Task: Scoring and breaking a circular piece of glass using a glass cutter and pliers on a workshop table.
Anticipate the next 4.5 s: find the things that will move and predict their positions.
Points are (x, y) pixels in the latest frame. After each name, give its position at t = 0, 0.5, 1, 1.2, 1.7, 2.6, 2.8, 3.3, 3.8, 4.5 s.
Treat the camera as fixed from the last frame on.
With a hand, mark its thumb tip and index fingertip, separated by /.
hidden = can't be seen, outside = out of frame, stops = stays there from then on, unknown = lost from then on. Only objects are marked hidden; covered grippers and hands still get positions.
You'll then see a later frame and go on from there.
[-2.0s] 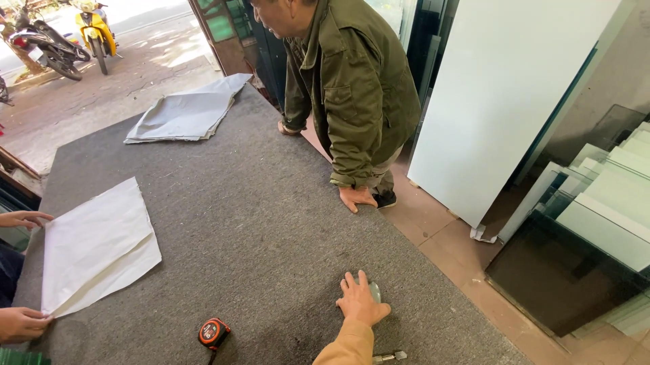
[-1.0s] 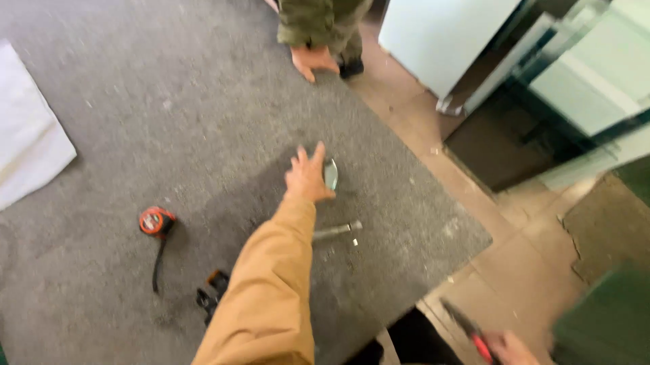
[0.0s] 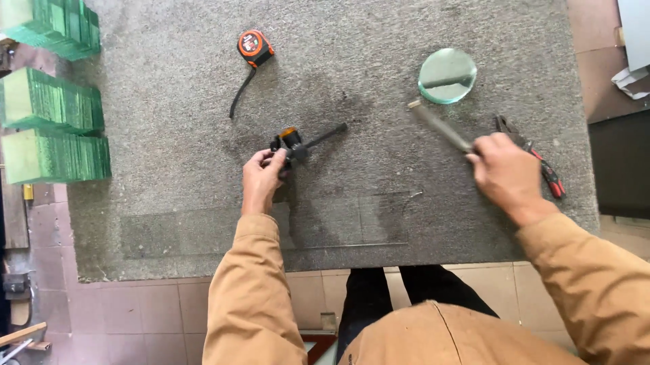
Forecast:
black circle cutter with amber cap: (292, 149) (301, 159) (385, 246) (395, 249) (400, 223) (406, 203) (404, 201) (401, 196) (397, 212) (398, 226)
left hand: (285, 150)/(279, 151) (303, 168)/(290, 156) (381, 257)/(372, 230) (370, 256)/(377, 222) (386, 238)/(371, 203) (387, 237)/(369, 214) (381, 229)/(371, 215) (371, 222)/(365, 212) (382, 231)/(371, 207) (386, 235)/(373, 205)
right hand: (470, 159)/(474, 151) (343, 151)/(336, 137) (435, 242)/(431, 243) (444, 254)/(441, 257) (445, 231)/(445, 230) (452, 235)/(451, 233) (454, 233)/(454, 236) (451, 231)/(452, 242) (453, 224)/(453, 230) (454, 221)/(455, 226)

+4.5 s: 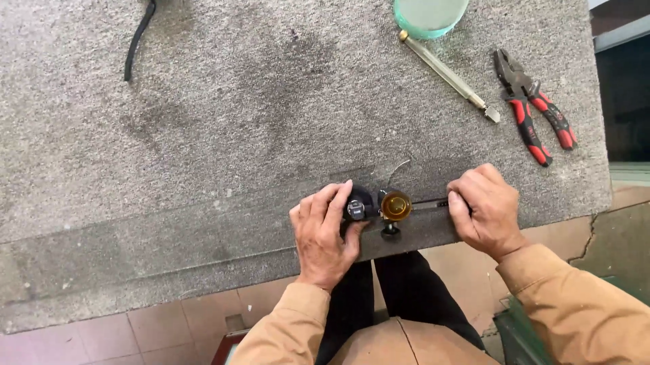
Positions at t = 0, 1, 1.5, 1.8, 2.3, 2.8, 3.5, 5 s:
black circle cutter with amber cap: (389, 208) (383, 207) (364, 206) (370, 207) (386, 214) (376, 210) (376, 215) (344, 222)
left hand: (369, 219)/(349, 183) (369, 221)/(350, 184) (369, 219)/(350, 185) (370, 220)/(351, 184) (301, 212)/(266, 184) (240, 171)/(184, 156) (237, 172)/(179, 162) (228, 174)/(166, 162)
right hand: (451, 191)/(449, 195) (400, 200)/(400, 187) (345, 209)/(362, 206) (350, 195)/(370, 197) (408, 170)/(417, 173) (435, 196)/(444, 196) (439, 203)/(445, 194) (317, 285)/(340, 294)

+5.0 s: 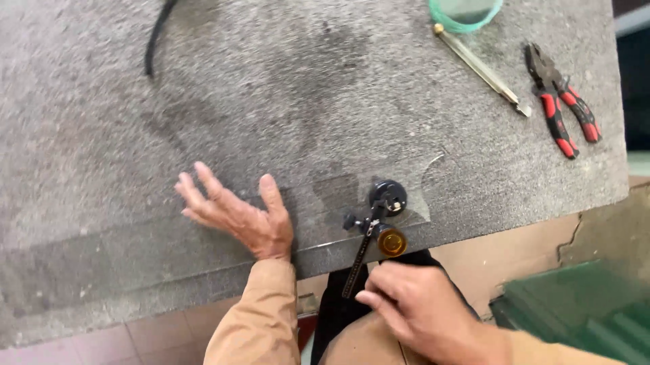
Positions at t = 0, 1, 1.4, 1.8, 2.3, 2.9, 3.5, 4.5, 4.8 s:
black circle cutter with amber cap: (378, 223) (370, 196) (405, 182) (426, 196) (419, 212) (419, 212) (419, 212) (404, 213) (403, 214)
left hand: (264, 177)/(198, 167) (259, 186)/(185, 174) (259, 184)/(192, 174) (259, 182)/(193, 172) (268, 187)/(187, 179) outside outside (396, 217)/(384, 183) (396, 215)/(385, 197)
right hand: (358, 287)/(380, 295) (342, 197)/(352, 125) (402, 152)/(452, 101) (444, 186)/(491, 165) (463, 211)/(525, 178) outside outside/(628, 210) (383, 201)/(387, 182) (384, 205)/(392, 189)

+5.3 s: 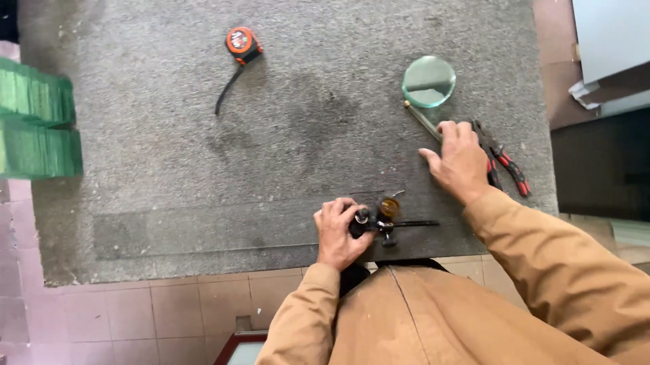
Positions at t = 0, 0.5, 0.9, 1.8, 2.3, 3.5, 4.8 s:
pen-style glass cutter with brass end: (431, 127) (423, 208) (380, 249) (389, 258) (363, 267) (414, 238) (396, 268)
black circle cutter with amber cap: (383, 220) (275, 158) stops
long clear glass strip: (244, 227) (244, 227) (244, 227) (244, 227) (244, 227) (249, 228) (268, 224)
left hand: (373, 237)/(366, 213) (283, 169)/(277, 160) (278, 166)/(259, 155) (260, 193)/(225, 173) (260, 191)/(226, 172) (280, 241)/(288, 242) (308, 227)/(317, 232)
right hand: (422, 152)/(440, 131) (428, 221)/(434, 215) (383, 262)/(387, 251) (371, 245)/(370, 239) (351, 244)/(354, 251) (396, 226)/(399, 229) (374, 276)/(388, 283)

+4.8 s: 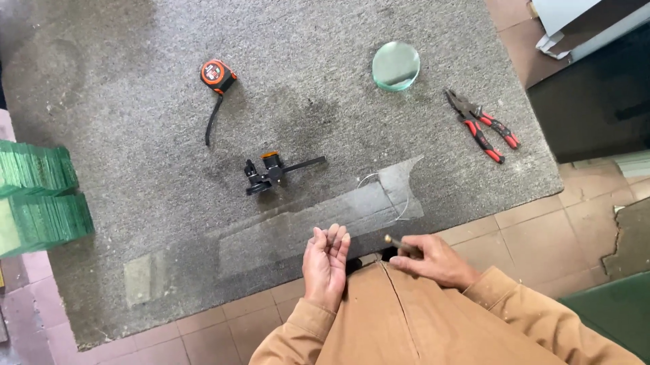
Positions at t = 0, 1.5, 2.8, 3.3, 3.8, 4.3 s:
red and black pliers: (478, 123) (478, 123) (443, 274) (441, 270) (440, 275) (450, 270)
pen-style glass cutter with brass end: (408, 249) (393, 138) stops
long clear glass strip: (276, 238) (304, 227) stops
round clear glass piece: (386, 198) (386, 214) (414, 208) (414, 202) (415, 200) (425, 201)
left hand: (315, 232)/(325, 234) (377, 219)/(373, 217) (407, 216)/(394, 197) (403, 212)/(390, 195) (406, 209)/(393, 192) (411, 208)/(401, 189)
right hand: (389, 262)/(404, 266) (402, 148)/(400, 130) (438, 301)/(433, 293) (438, 288)/(436, 290) (437, 294)/(436, 292) (448, 295)/(441, 289)

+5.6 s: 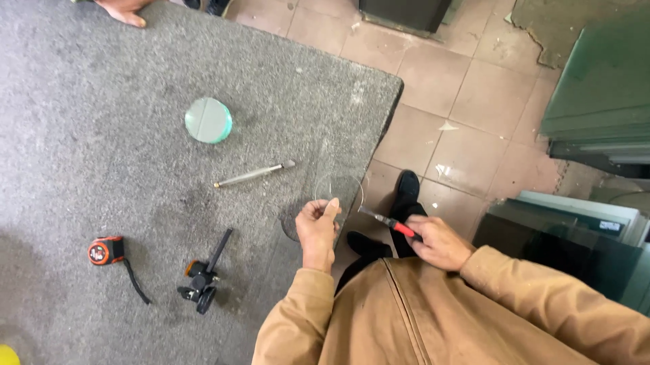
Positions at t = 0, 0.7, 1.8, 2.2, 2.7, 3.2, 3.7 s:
red and black pliers: (396, 225) (393, 221) (397, 215) (393, 214) (409, 217) (400, 230) (386, 227)
left hand: (335, 203)/(327, 208) (330, 202)/(305, 199) (333, 188)/(308, 183) (331, 187)/(305, 184) (332, 187)/(306, 185) (336, 194)/(311, 189) (336, 193)/(312, 187)
right hand: (413, 243)/(414, 246) (414, 237)/(411, 240) (417, 234)/(404, 232) (412, 229)/(410, 233) (425, 239)/(424, 243) (412, 247)/(407, 244) (402, 249)/(399, 250)

